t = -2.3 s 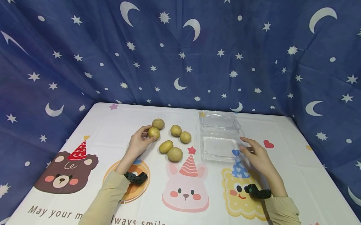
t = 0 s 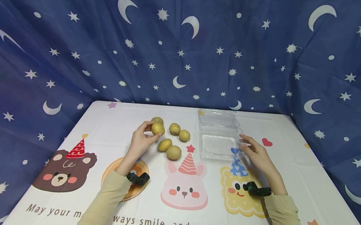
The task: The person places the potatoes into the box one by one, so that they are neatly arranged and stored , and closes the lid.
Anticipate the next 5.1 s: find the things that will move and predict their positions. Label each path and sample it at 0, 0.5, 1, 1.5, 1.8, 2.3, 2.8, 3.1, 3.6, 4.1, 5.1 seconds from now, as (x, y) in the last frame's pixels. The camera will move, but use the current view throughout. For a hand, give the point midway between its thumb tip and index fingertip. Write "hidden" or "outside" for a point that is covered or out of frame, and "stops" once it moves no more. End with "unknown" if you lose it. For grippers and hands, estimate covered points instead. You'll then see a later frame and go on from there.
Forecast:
round yellow potato: (158, 129) (168, 132) (181, 130) (196, 128) (205, 126) (220, 128) (234, 131) (238, 132) (238, 136) (236, 140) (232, 141)
left hand: (158, 128) (169, 131) (181, 130) (195, 128) (203, 126) (219, 127) (232, 131) (236, 132) (236, 136) (235, 140) (228, 135)

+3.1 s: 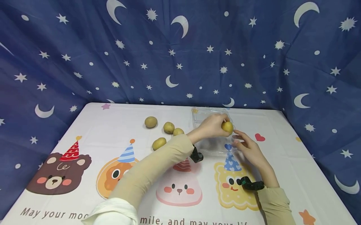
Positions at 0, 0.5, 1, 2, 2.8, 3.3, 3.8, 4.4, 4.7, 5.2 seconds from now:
round yellow potato: (227, 128) (228, 132) (227, 136) (222, 137) (213, 136) stops
left hand: (228, 128) (229, 132) (228, 136) (221, 132) (215, 131) (203, 130) (182, 127) (164, 129) (159, 132) (159, 140)

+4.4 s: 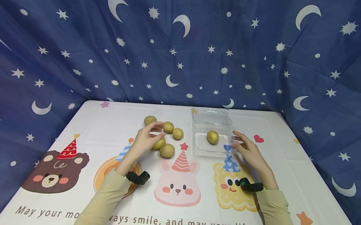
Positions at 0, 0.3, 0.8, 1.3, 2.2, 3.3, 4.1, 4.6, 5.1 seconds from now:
oblong yellow potato: (159, 144) (159, 144) (159, 144) (158, 144) (157, 142) (159, 137) (180, 132) (196, 131) (209, 128)
left hand: (164, 129) (159, 132) (159, 140) (159, 142) (158, 141) (160, 137) (180, 132) (197, 130) (211, 128)

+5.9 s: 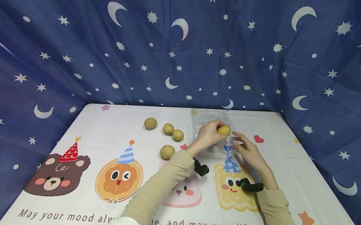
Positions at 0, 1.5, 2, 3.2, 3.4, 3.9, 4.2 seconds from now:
oblong yellow potato: (224, 131) (225, 138) (224, 141) stops
left hand: (224, 130) (226, 136) (224, 132) (214, 133) (210, 133) (199, 133) (189, 134)

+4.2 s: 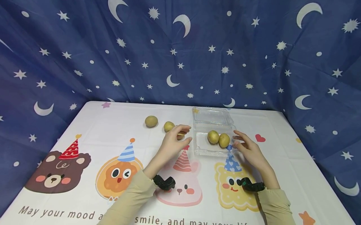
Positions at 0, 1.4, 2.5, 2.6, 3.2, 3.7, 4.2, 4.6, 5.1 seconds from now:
large tan potato: hidden (168, 150) (168, 150) (168, 150) (168, 150) (169, 148) (173, 144) (176, 140) (183, 135)
left hand: (190, 133) (171, 148) (170, 150) (169, 150) (170, 150) (170, 148) (174, 144) (177, 139) (184, 135)

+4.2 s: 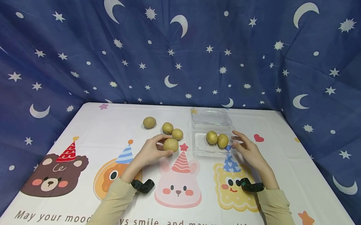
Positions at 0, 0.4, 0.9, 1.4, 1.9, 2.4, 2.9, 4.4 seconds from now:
large tan potato: (171, 145) (174, 141) (181, 136) (190, 132) (196, 130) (203, 129) (204, 132) (202, 136)
left hand: (172, 145) (175, 140) (183, 136) (191, 132) (197, 130) (204, 130) (204, 132) (204, 134)

